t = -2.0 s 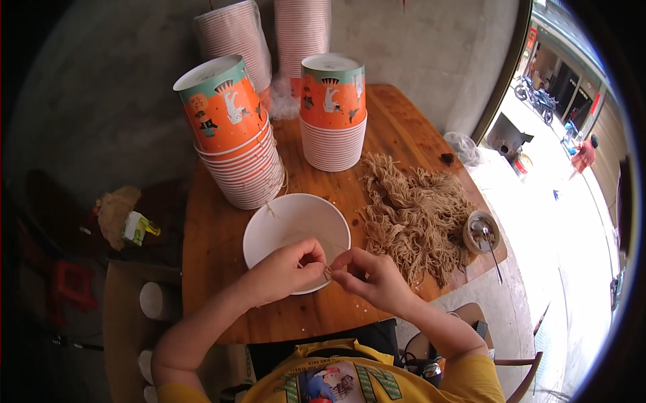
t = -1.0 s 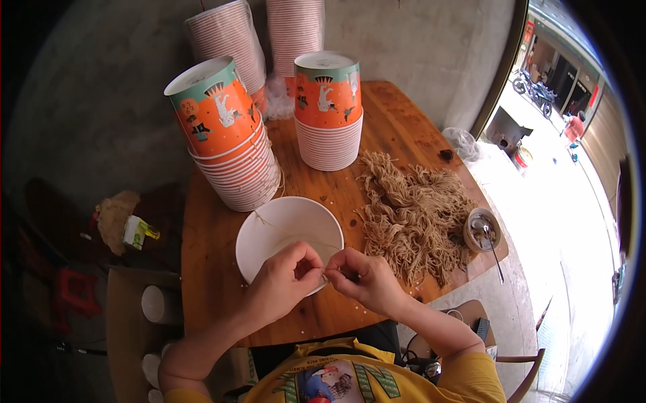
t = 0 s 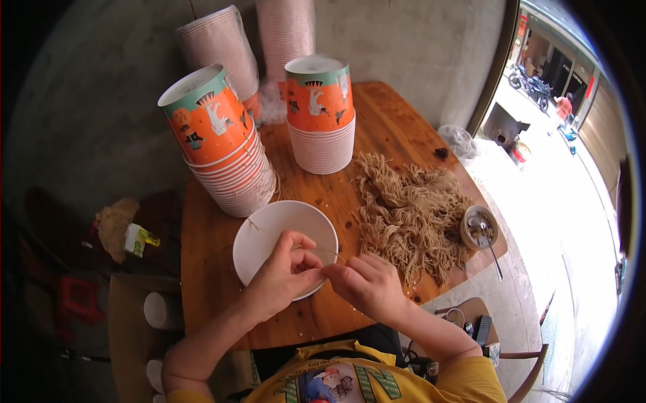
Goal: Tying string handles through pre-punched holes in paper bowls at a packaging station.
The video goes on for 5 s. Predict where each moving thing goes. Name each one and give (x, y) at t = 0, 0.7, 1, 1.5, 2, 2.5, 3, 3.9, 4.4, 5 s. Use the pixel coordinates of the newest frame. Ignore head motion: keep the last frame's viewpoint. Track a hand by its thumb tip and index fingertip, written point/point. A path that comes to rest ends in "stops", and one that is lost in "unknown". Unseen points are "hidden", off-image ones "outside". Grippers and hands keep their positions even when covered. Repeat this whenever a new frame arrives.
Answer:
left hand: (323, 271)/(312, 248) (320, 271)/(308, 252) (323, 273)/(313, 253) (322, 271)/(311, 253) (321, 270)/(314, 252) (323, 277)/(319, 256) (321, 277)/(318, 257) (323, 274)/(315, 255) (324, 271)/(310, 252) (329, 271)/(325, 266)

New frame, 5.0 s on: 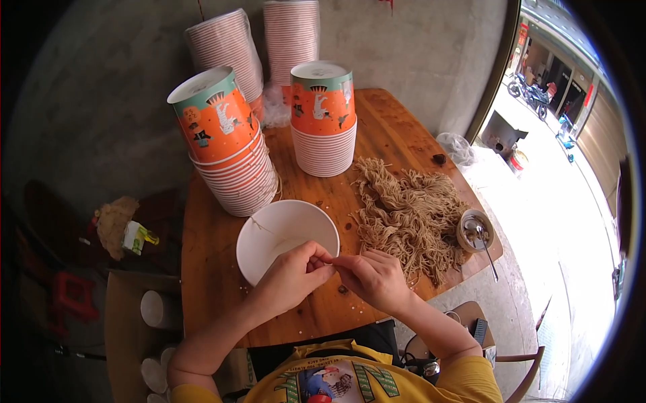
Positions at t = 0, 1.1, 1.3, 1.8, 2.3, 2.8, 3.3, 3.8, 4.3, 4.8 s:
orange printed paper bowl: (288, 246) (288, 245) (289, 246) (289, 246) (289, 246) (289, 247) (295, 245) (294, 244) (308, 225) (311, 242)
piece of jute string: (332, 262) (339, 266) (339, 266) (339, 267) (336, 263) (333, 266) (332, 273) (328, 275) (324, 273) (312, 255)
left hand: (330, 269)/(326, 263) (332, 272)/(329, 261) (331, 271)/(327, 263) (331, 268)/(330, 263) (330, 267)/(328, 256) (327, 267)/(321, 254) (324, 266)/(319, 255) (323, 269)/(318, 261) (308, 267)/(311, 260) (316, 278)/(305, 267)
right hand: (343, 270)/(339, 262) (348, 271)/(353, 263) (349, 273)/(354, 264) (349, 275)/(351, 267) (339, 279)/(341, 259) (341, 273)/(341, 265) (340, 277)/(347, 271) (333, 282)/(336, 272) (345, 285)/(343, 274) (323, 253)/(320, 248)

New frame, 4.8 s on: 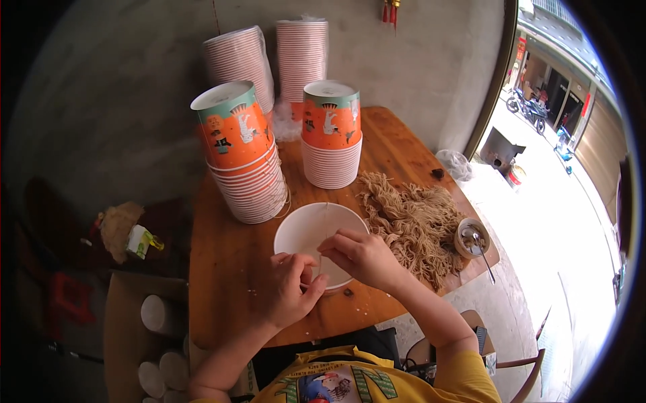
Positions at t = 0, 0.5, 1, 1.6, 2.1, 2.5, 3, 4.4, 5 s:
orange printed paper bowl: (321, 245) (316, 244) (319, 251) (313, 257) (230, 84) (225, 106) (233, 131) stops
orange printed paper bowl: (331, 116) (331, 116) (331, 116) (331, 116) (331, 116) (331, 116) (330, 118) (273, 233) (287, 233)
piece of jute string: (321, 257) (317, 255) (318, 241) (318, 253) hidden hidden hidden hidden hidden
left hand: (324, 279)/(315, 268) (311, 267)/(307, 267) (309, 284)/(305, 284) (286, 278)/(288, 273) (130, 84)/(172, 64) (191, 98)/(173, 79) (198, 121)/(193, 110) (285, 264)/(278, 257) (315, 275)/(307, 265)
right hand: (331, 255)/(329, 250) (328, 252)/(328, 248) (326, 239)/(326, 234) (353, 228)/(353, 214) (292, 77)/(287, 74) (270, 100)/(275, 105) (322, 103)/(336, 82) (369, 219)/(372, 218) (380, 251)/(380, 247)

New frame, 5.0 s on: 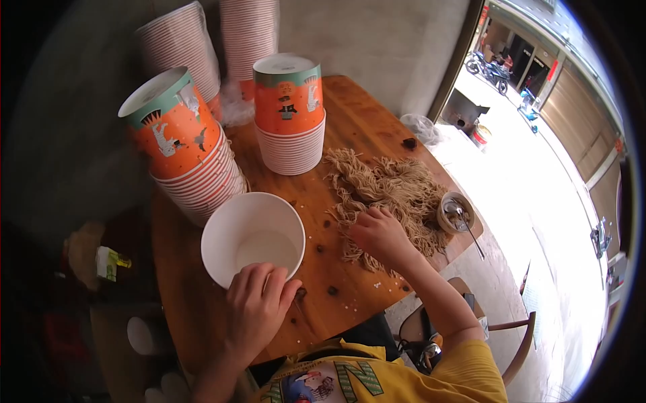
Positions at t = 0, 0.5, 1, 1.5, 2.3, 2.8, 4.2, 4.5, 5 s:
piece of jute string: hidden hidden hidden hidden (334, 264) (324, 292) (294, 312) (355, 292) (356, 289)
left hand: (295, 285)/(283, 277) (308, 311)/(306, 301) (319, 309)/(317, 301) (321, 307)/(318, 301) (324, 302)/(322, 291) (256, 349)/(248, 343) (283, 317)/(279, 313) (270, 281)/(276, 263) (275, 280)/(283, 260)
right hand: (359, 238)/(358, 234) (361, 238)/(359, 236) (356, 242)/(353, 238) (347, 256)/(347, 250) (337, 267)/(337, 260) (260, 345)/(257, 342) (297, 311)/(299, 312) (291, 277)/(299, 274) (287, 267)/(295, 265)

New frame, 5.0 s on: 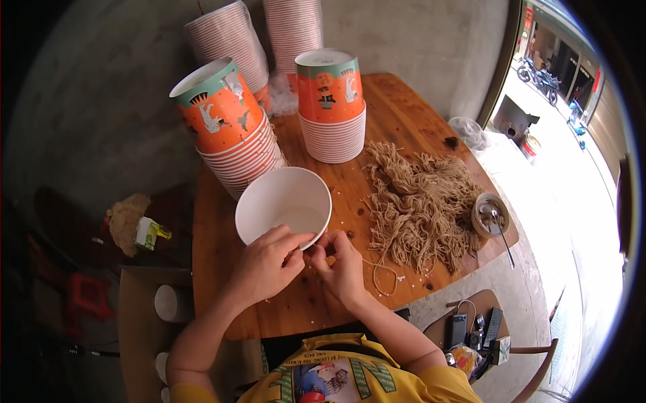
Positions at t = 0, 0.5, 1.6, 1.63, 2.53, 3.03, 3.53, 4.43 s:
orange printed paper bowl: (284, 210) (283, 213) (286, 214) (287, 213) (290, 210) (287, 211) (290, 211) (296, 219)
piece of jute string: (378, 277) (377, 276) (324, 216) (323, 213) (337, 222) (317, 229) (315, 230) (340, 233)
left hand: (299, 253)/(309, 236) (308, 238)/(312, 238) (324, 221)/(329, 223) (325, 221)/(329, 223) (329, 222)/(336, 226) (320, 223)/(326, 219) (319, 224)/(322, 221) (331, 230)/(331, 225)
right hand: (314, 246)/(322, 245) (316, 244)/(322, 240) (327, 220)/(329, 221) (327, 218)/(328, 218) (328, 235)/(334, 234) (313, 242)/(321, 237) (313, 250)/(318, 239) (336, 240)/(345, 234)

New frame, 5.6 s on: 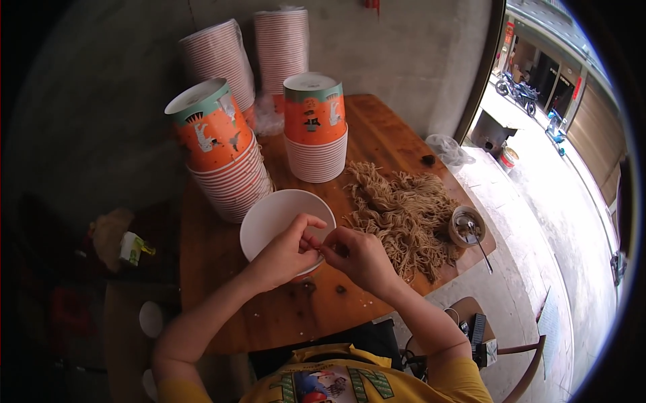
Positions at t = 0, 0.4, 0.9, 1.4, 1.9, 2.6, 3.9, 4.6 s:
left hand: (318, 254)/(322, 228) (317, 258)/(317, 246) (318, 251)/(313, 247) (322, 251)/(319, 240) (326, 251)/(321, 236) (326, 252)/(319, 237) (316, 258)/(318, 251) (318, 256)/(315, 245)
right hand: (325, 250)/(329, 244) (326, 252)/(329, 247) (327, 253)/(330, 247) (330, 254)/(335, 249) (335, 255)/(340, 247) (337, 246)/(335, 249) (336, 258)/(339, 252) (334, 261)/(333, 250)

